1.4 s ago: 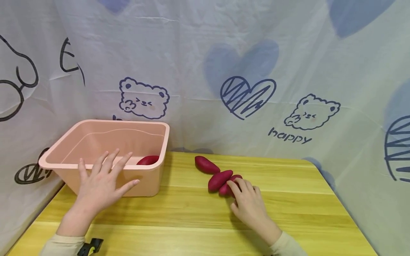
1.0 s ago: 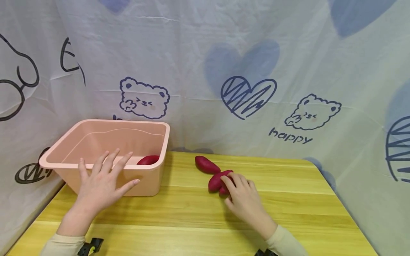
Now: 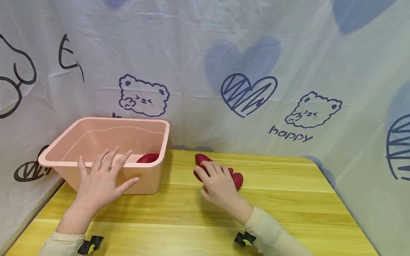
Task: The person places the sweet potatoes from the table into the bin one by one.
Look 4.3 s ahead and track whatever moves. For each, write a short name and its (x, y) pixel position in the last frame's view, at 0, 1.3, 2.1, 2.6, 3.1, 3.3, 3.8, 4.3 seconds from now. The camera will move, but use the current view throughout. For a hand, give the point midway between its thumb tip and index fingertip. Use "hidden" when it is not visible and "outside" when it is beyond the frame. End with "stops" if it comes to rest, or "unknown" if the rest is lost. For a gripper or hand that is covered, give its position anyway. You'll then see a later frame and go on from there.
dark red sweet potato: (202, 175) (178, 152) (162, 135) (148, 127) (142, 124) (139, 125) (134, 132) (134, 133)
right hand: (200, 172) (175, 154) (161, 136) (149, 129) (142, 124) (139, 126) (135, 132) (135, 133)

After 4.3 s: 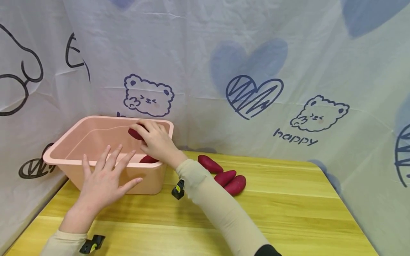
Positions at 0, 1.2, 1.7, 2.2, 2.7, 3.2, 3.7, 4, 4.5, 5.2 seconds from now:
dark red sweet potato: (138, 133) (147, 155) stops
right hand: (139, 133) (148, 132) (154, 136) (158, 143) (165, 148) (176, 157) (193, 165) (201, 169) (213, 179) (223, 186)

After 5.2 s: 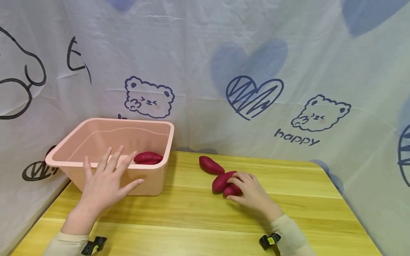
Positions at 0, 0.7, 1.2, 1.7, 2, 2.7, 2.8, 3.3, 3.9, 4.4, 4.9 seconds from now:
magenta-red sweet potato: (234, 188) (238, 191) (239, 192) (237, 190) (237, 187) (237, 186) (236, 186) (230, 181) (218, 172) (210, 166) (202, 160)
right hand: (225, 187) (230, 189) (231, 188) (230, 187) (230, 184) (229, 181) (228, 181) (223, 177) (213, 168) (205, 162) (198, 155)

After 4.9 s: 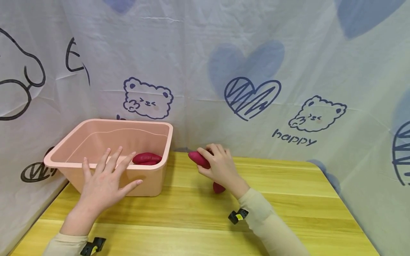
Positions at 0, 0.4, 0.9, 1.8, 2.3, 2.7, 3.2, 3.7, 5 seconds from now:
magenta-red sweet potato: (201, 160) (194, 155) (186, 148) (169, 140) (155, 137) (146, 134) (137, 133) (139, 136) (143, 156)
right hand: (197, 156) (190, 151) (184, 146) (168, 137) (157, 135) (149, 133) (141, 130) (141, 133) (145, 132)

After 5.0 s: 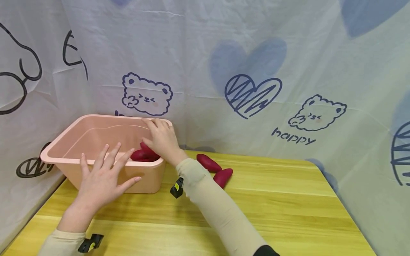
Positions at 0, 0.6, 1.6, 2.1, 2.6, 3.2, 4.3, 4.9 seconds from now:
right hand: (144, 129) (146, 129) (153, 130) (158, 137) (164, 141) (173, 150) (194, 171) (205, 175)

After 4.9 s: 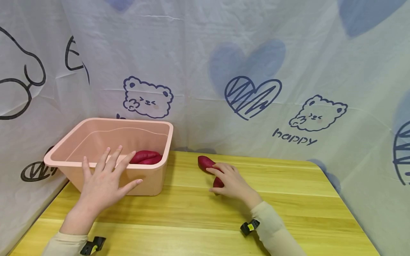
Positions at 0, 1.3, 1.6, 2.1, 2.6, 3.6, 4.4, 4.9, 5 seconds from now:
plump red sweet potato: (222, 182) (223, 184) (223, 184) (225, 182) (224, 180) (221, 173) (214, 166) (205, 161) (203, 159)
right hand: (206, 177) (215, 181) (215, 181) (215, 181) (215, 178) (213, 172) (206, 165) (199, 160) (197, 159)

